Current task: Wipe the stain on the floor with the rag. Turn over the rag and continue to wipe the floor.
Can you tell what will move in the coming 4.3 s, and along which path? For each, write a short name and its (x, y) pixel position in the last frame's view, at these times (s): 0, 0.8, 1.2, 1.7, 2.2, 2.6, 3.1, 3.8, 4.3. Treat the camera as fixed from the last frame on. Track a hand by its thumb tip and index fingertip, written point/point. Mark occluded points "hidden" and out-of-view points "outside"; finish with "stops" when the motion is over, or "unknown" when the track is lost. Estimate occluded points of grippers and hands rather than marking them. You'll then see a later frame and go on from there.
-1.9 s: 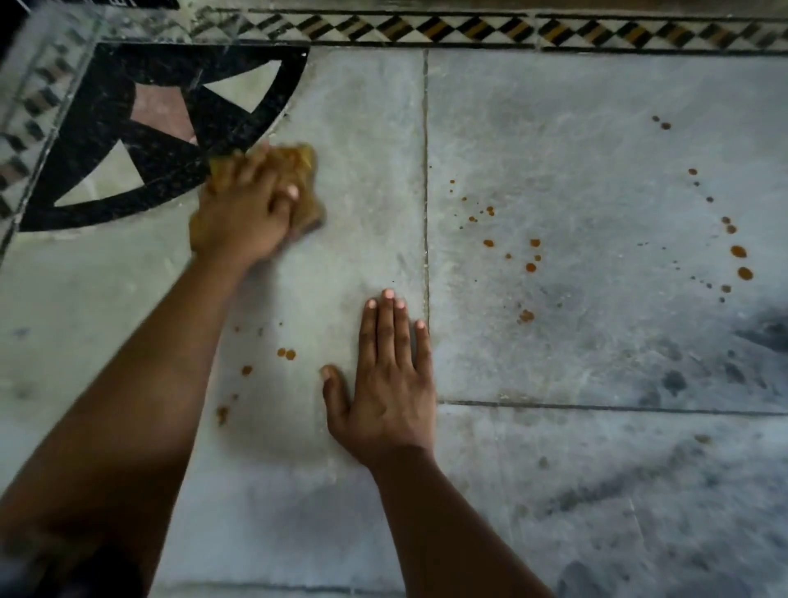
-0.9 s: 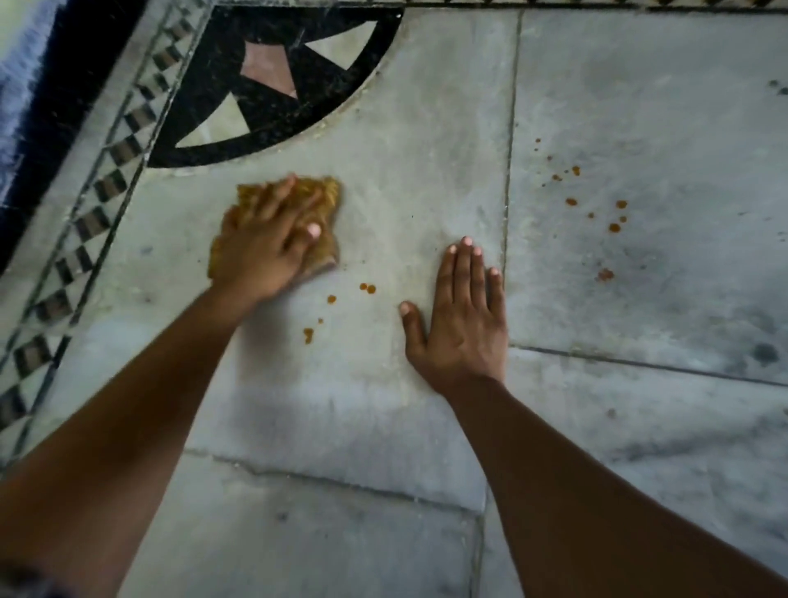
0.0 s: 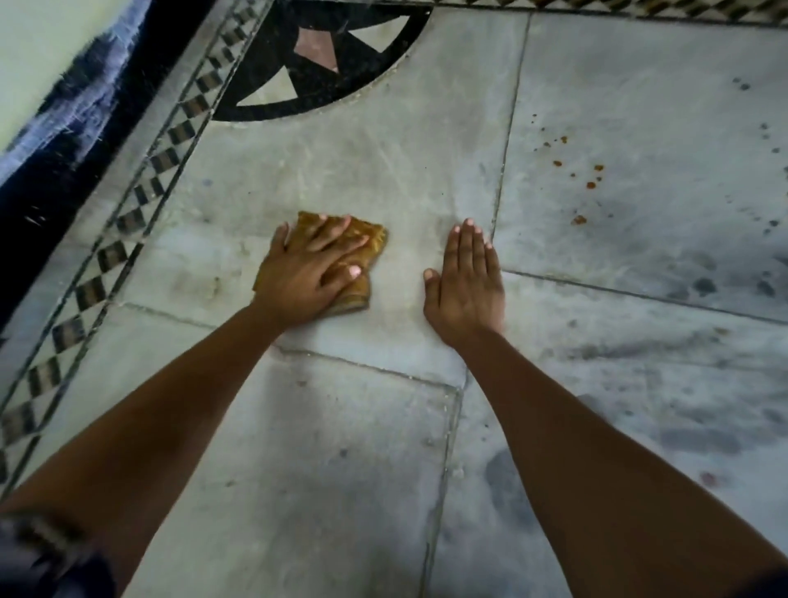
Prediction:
mustard-brown rag: (325, 261) (373, 224) (281, 203) (218, 238) (225, 223) (356, 269) (404, 165) (372, 242) (382, 414)
left hand: (357, 268)/(362, 234) (407, 226)/(407, 190) (322, 193)/(291, 163) (248, 222)/(224, 198) (256, 209)/(233, 180) (381, 278)/(395, 248) (439, 162)/(441, 133) (412, 249)/(410, 210) (410, 367)/(412, 342)
right hand: (433, 266)/(462, 224) (435, 266)/(461, 226) (435, 267)/(462, 225) (434, 266)/(463, 224) (433, 265)/(462, 222) (441, 262)/(471, 225) (451, 254)/(487, 218) (453, 253)/(484, 217) (446, 316)/(452, 282)

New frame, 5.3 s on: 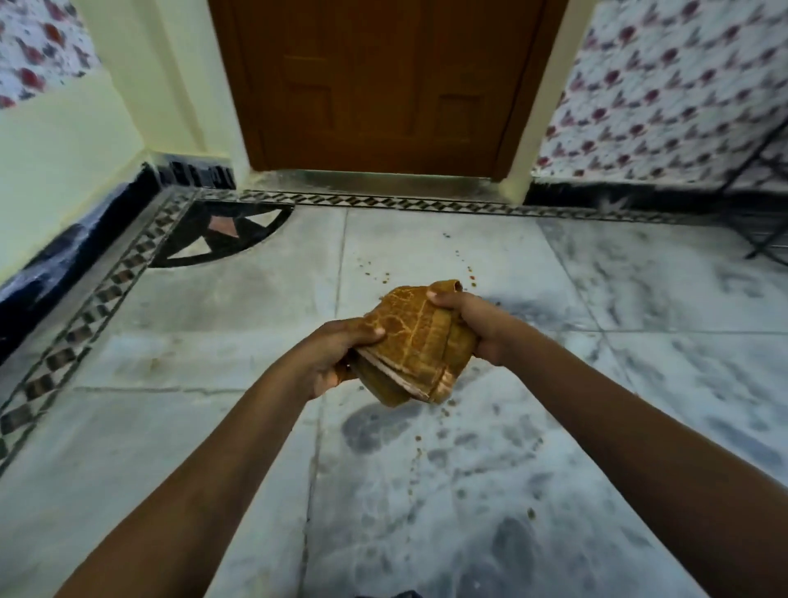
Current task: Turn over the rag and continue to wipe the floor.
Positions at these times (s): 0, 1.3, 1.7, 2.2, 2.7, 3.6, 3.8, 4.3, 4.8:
mustard-brown rag: (414, 343) (520, 372) (499, 367) (500, 355) (483, 391) (436, 414) (428, 395) (392, 321) (355, 268)
left hand: (385, 329)/(385, 329) (545, 312)/(511, 333) (470, 350)/(483, 360) (544, 324)/(558, 338) (483, 360)/(469, 340) (452, 415)/(431, 391) (430, 390)/(423, 374) (393, 312)/(378, 295) (357, 279)/(346, 265)
right hand: (422, 298)/(423, 308) (513, 336)/(503, 339) (526, 320)/(512, 327) (519, 328)/(468, 357) (548, 324)/(467, 350) (450, 370)/(439, 364) (460, 347)/(443, 350) (464, 311)/(463, 297) (420, 295)/(425, 275)

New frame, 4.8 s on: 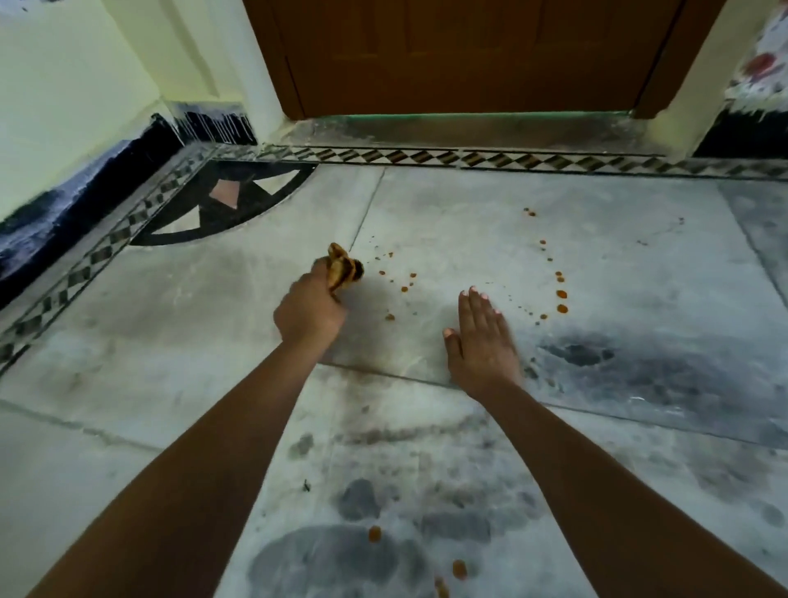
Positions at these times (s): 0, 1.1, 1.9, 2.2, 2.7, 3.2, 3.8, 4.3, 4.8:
mustard-brown rag: (341, 270) (357, 237) (360, 254) (382, 280) (381, 264) (389, 250) (381, 307) (347, 309) (366, 275)
left hand: (341, 290)/(329, 264) (384, 231)/(368, 212) (384, 253)/(372, 230) (403, 292)/(401, 261) (405, 270)/(399, 239) (419, 253)/(412, 225) (406, 327)/(403, 296) (375, 320)/(368, 292) (394, 275)/(384, 249)

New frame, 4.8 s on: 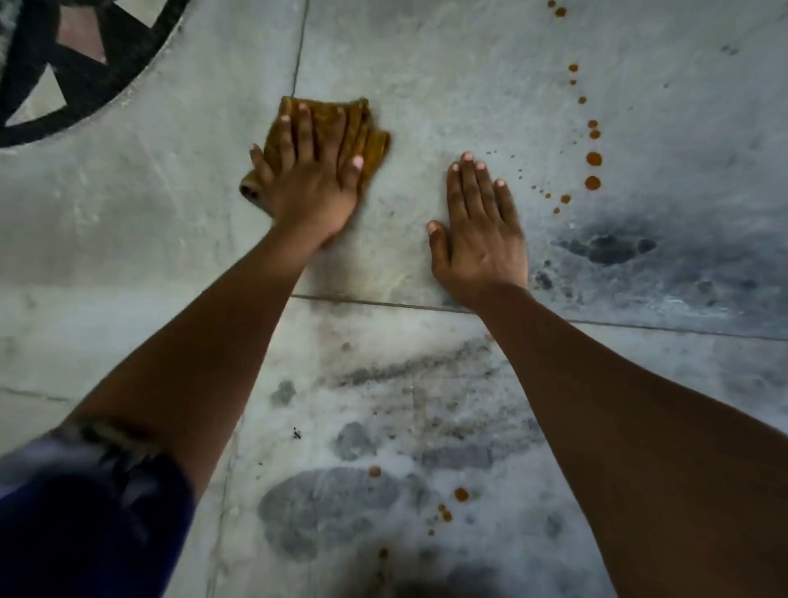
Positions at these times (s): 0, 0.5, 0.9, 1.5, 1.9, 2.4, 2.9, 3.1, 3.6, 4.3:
mustard-brown rag: (318, 160) (305, 179) (322, 179) (282, 112) (325, 192) (319, 221) (439, 216) (398, 150) (540, 81) (543, 33)
left hand: (357, 156)/(336, 112) (346, 173)/(323, 124) (357, 169)/(339, 127) (315, 96)/(291, 56) (360, 203)/(353, 162) (353, 223)/(341, 175) (485, 227)/(477, 181) (447, 142)/(418, 95) (586, 97)/(585, 45) (607, 35)/outside
right hand: (436, 221)/(461, 163) (435, 220)/(462, 164) (437, 221)/(464, 163) (435, 219)/(462, 164) (435, 223)/(462, 170) (452, 229)/(472, 163) (693, 163)/(741, 105) (669, 158)/(726, 109) stops

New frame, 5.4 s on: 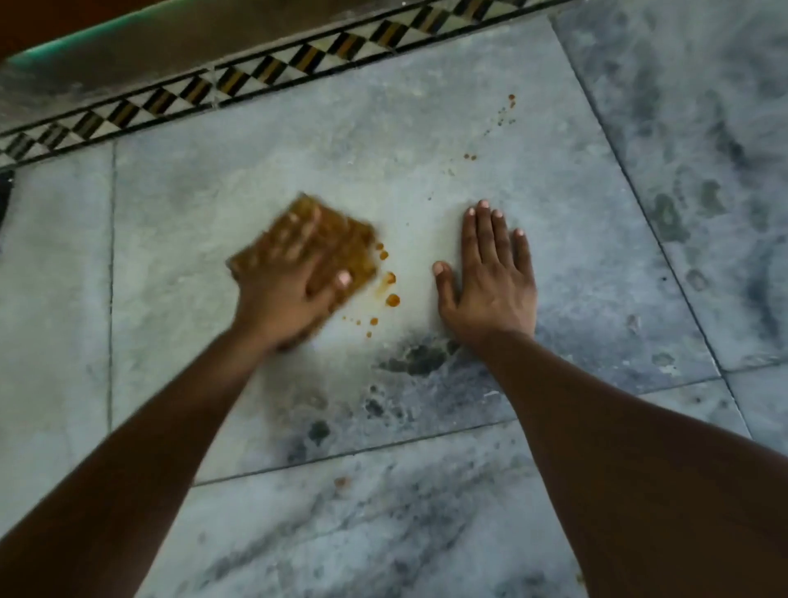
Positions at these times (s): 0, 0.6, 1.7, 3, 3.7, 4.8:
mustard-brown rag: (305, 261) (301, 207) (327, 296) (346, 385) (327, 381) (420, 216)
left hand: (344, 272)/(333, 226) (344, 196)/(321, 158) (368, 290)/(353, 244) (387, 412)/(374, 351) (374, 391)/(355, 338) (475, 217)/(469, 172)
right hand: (442, 262)/(476, 205) (442, 260)/(475, 205) (445, 259)/(477, 204) (523, 329)/(549, 268) (523, 329)/(550, 269) (559, 258)/(601, 203)

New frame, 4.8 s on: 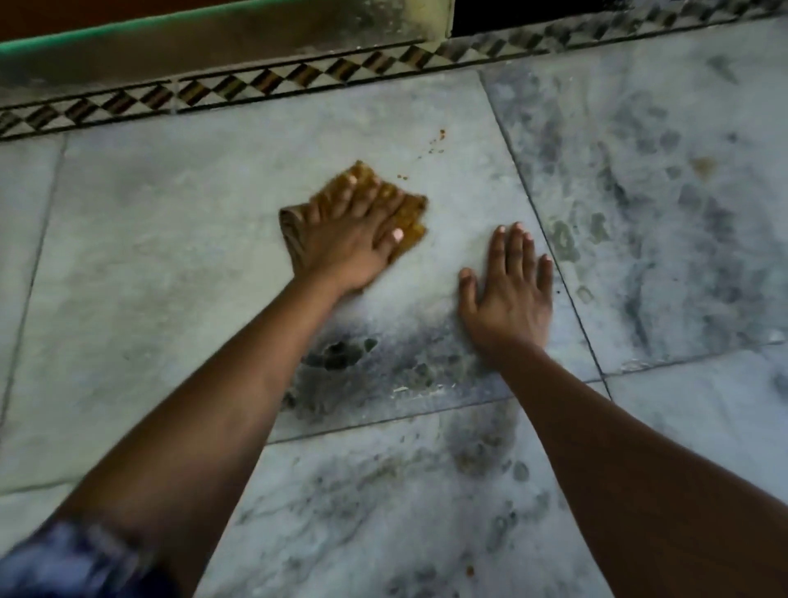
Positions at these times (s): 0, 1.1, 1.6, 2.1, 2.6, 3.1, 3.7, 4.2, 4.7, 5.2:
mustard-brown rag: (352, 224) (386, 220) (367, 230) (403, 217) (418, 197) (392, 179) (352, 183) (399, 218) (407, 190) (377, 333)
left hand: (400, 228)/(399, 190) (424, 238)/(424, 195) (397, 250)/(399, 203) (427, 241)/(437, 194) (443, 215)/(436, 152) (414, 198)/(421, 159) (392, 188)/(385, 153) (430, 246)/(440, 202) (455, 201)/(443, 151) (380, 312)/(383, 286)
right hand: (469, 268)/(507, 224) (469, 267)/(508, 224) (470, 267)/(509, 224) (471, 266)/(511, 220) (471, 266)/(510, 221) (468, 267)/(511, 221) (469, 266)/(514, 223) (470, 267)/(515, 225) (474, 264)/(512, 224) (484, 344)/(510, 275)

